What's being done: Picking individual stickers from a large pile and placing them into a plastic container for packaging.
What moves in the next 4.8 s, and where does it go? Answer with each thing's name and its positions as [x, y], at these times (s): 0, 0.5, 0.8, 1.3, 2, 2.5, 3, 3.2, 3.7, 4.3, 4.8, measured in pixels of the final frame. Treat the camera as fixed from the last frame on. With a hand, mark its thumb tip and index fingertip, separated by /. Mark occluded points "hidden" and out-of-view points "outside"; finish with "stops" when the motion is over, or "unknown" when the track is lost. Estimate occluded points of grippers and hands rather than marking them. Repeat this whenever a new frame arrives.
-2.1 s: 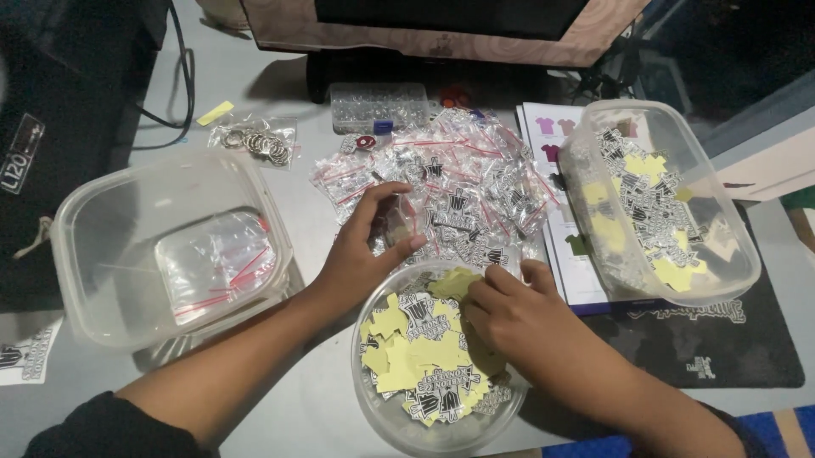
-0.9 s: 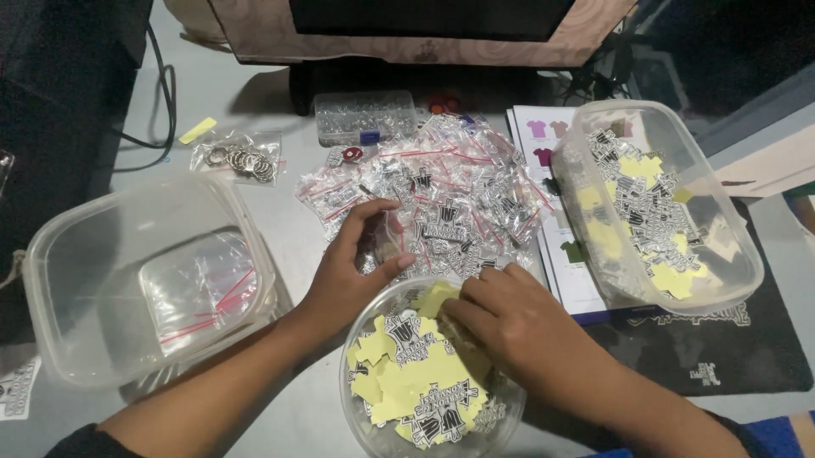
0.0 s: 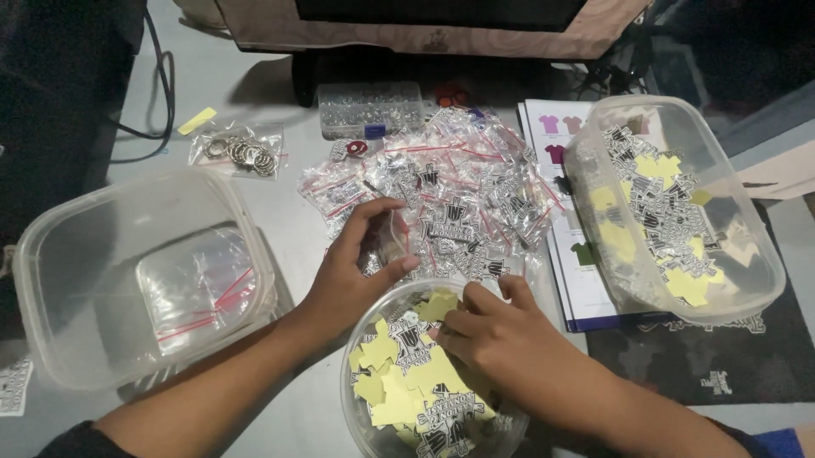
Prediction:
small clear zip bag with red seal: [390, 238] [388, 241] [388, 240] [383, 240] [386, 236] [395, 249] [397, 251] [395, 253] [393, 244] [376, 227] [382, 229]
left hand: [416, 261]/[403, 208] [416, 263]/[404, 210] [417, 263]/[404, 210] [414, 261]/[400, 208] [413, 258]/[401, 206] [426, 284]/[415, 215] [427, 285]/[416, 217] [426, 285]/[417, 218] [421, 277]/[407, 209] [389, 237]/[386, 195] [393, 243]/[390, 198]
right hand: [463, 353]/[441, 330] [464, 349]/[430, 330] [448, 349]/[466, 355] [438, 357]/[463, 358] [480, 336]/[454, 320] [440, 256]/[436, 260] [444, 251]/[443, 245] [437, 241]/[442, 252] [455, 257]/[452, 250] [426, 335]/[418, 321] [427, 330]/[433, 324]

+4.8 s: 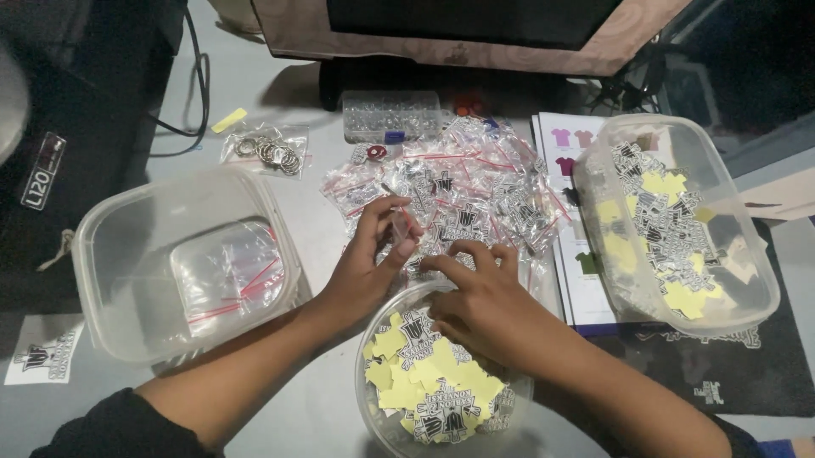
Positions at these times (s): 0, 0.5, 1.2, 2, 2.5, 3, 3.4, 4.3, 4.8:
small clear zip bag with red seal: [401, 230] [400, 231] [406, 242] [415, 248] [439, 240] [446, 243] [443, 251] [478, 215] [489, 222]
small blue ring pieces: hidden hidden hidden [410, 250] [429, 229] [432, 236] [437, 240] [479, 208] [491, 217]
left hand: [411, 244]/[410, 202] [416, 248]/[409, 202] [434, 274]/[419, 212] [438, 294]/[428, 221] [426, 265]/[424, 224] [424, 259]/[422, 231] [425, 261]/[429, 240] [422, 254]/[424, 234] [403, 276]/[422, 263]
right hand: [436, 325]/[442, 320] [441, 315]/[443, 313] [443, 330]/[439, 326] [442, 253]/[443, 242] [474, 227]/[468, 222] [480, 231]/[475, 232] [469, 241]/[472, 239] [514, 207]/[512, 184] [517, 205]/[546, 151]

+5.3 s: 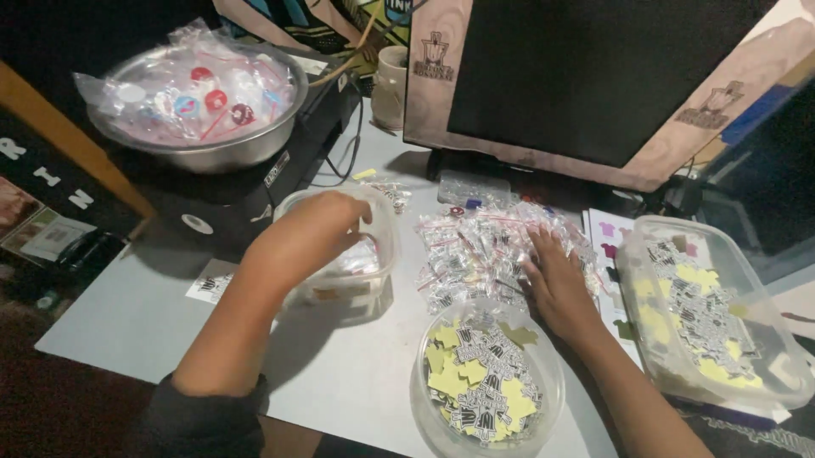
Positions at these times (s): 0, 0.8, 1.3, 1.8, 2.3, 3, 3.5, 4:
small clear zip bag with red seal: hidden [367, 254] [401, 264] [453, 279] [453, 278] [472, 284] [482, 280] [484, 277]
left hand: [358, 232]/[366, 222] [349, 271]/[355, 261] [330, 217]/[345, 215] [454, 267]/[460, 264] [443, 261]/[449, 262] [466, 279]/[470, 274] [468, 272]/[460, 271] [469, 277]/[470, 265]
right hand: [525, 264]/[528, 234] [490, 303]/[487, 262] [537, 278]/[520, 234] [484, 305]/[487, 252] [525, 266]/[543, 226] [536, 268]/[542, 254] [511, 285]/[503, 274] [512, 280]/[510, 270]

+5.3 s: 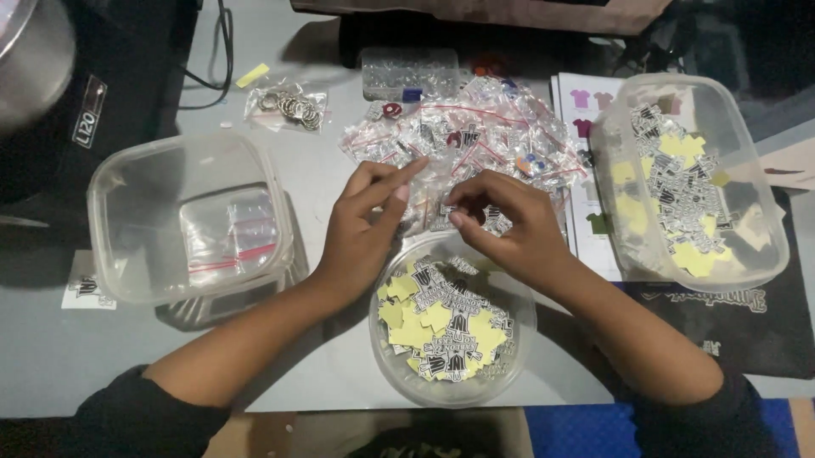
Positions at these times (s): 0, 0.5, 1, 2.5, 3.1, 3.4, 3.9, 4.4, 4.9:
small clear zip bag with red seal: [429, 201] [431, 214] [435, 212] [445, 241] [447, 222] [438, 236] [441, 206] [443, 206] [439, 221]
left hand: [406, 192]/[427, 161] [444, 231]/[427, 185] [445, 233]/[441, 224] [444, 252]/[436, 252] [441, 252]/[430, 254] [447, 251]/[449, 188] [408, 197]/[415, 174] [412, 201]/[413, 171] [450, 252]/[446, 196]
right hand: [450, 215]/[449, 199] [433, 244]/[446, 205] [448, 235]/[457, 232] [447, 253]/[462, 266] [454, 235]/[468, 251] [464, 234]/[452, 226] [473, 212]/[474, 200] [484, 209]/[477, 183] [472, 225]/[454, 221]

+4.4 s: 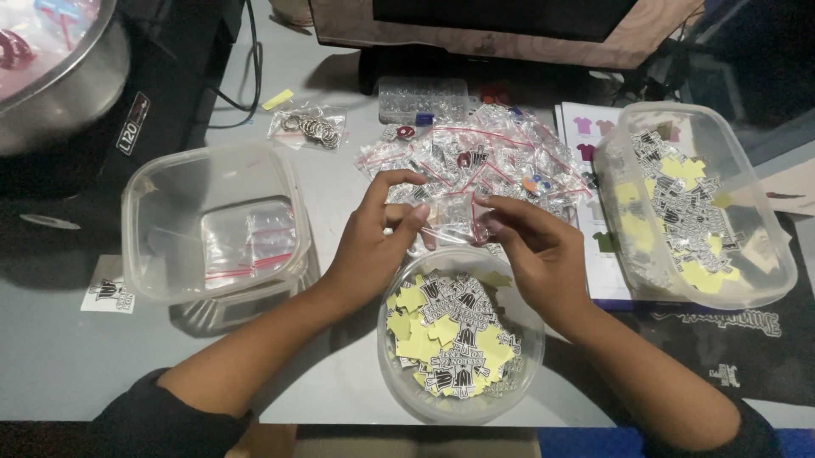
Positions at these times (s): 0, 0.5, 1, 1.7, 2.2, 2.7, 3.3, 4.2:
small clear zip bag with red seal: [452, 219] [449, 234] [449, 247] [444, 254] [440, 234] [447, 227] [435, 237] [421, 218]
left hand: [423, 213]/[425, 186] [459, 263]/[455, 209] [456, 254]/[456, 232] [442, 233]/[447, 229] [433, 219]/[433, 221] [440, 232]/[423, 190] [457, 259]/[450, 209] [448, 244]/[441, 191]
right hand: [491, 222]/[485, 198] [480, 239]/[463, 234] [487, 249]/[462, 252] [451, 289]/[460, 282] [464, 253]/[458, 236] [475, 233]/[473, 232] [467, 250]/[459, 237] [492, 222]/[496, 206]

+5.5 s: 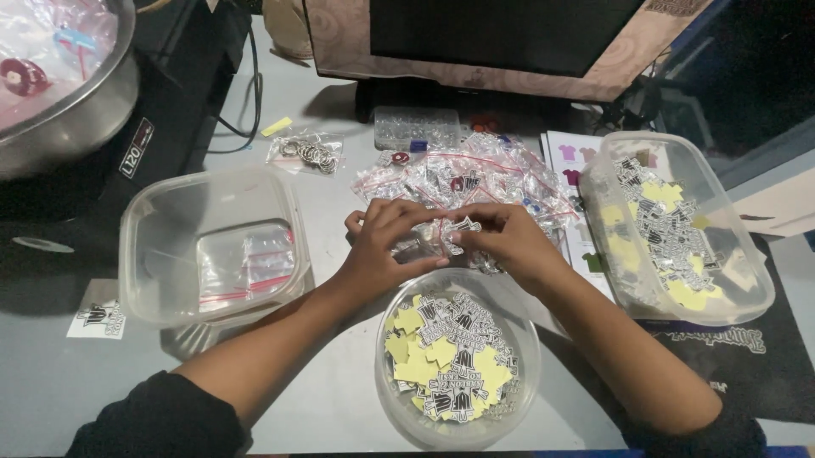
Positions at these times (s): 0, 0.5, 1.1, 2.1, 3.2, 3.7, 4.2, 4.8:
small clear zip bag with red seal: [422, 239] [420, 240] [419, 243] [428, 245] [405, 223] [411, 230] [413, 232] [418, 235]
black and white logo sticker: [456, 233] [453, 227] [450, 234] [431, 245] [396, 229] [401, 234] [403, 236] [407, 239]
left hand: [443, 266]/[440, 217] [446, 268]/[443, 219] [444, 262]/[443, 220] [447, 263]/[450, 219] [428, 235]/[414, 192] [434, 243]/[429, 210] [437, 246]/[428, 212] [441, 254]/[431, 215]
right hand: [450, 244]/[446, 222] [440, 241]/[445, 233] [439, 241]/[443, 236] [435, 242]/[441, 229] [436, 344]/[423, 304] [438, 340]/[423, 298] [423, 343]/[435, 304] [454, 287]/[463, 275]

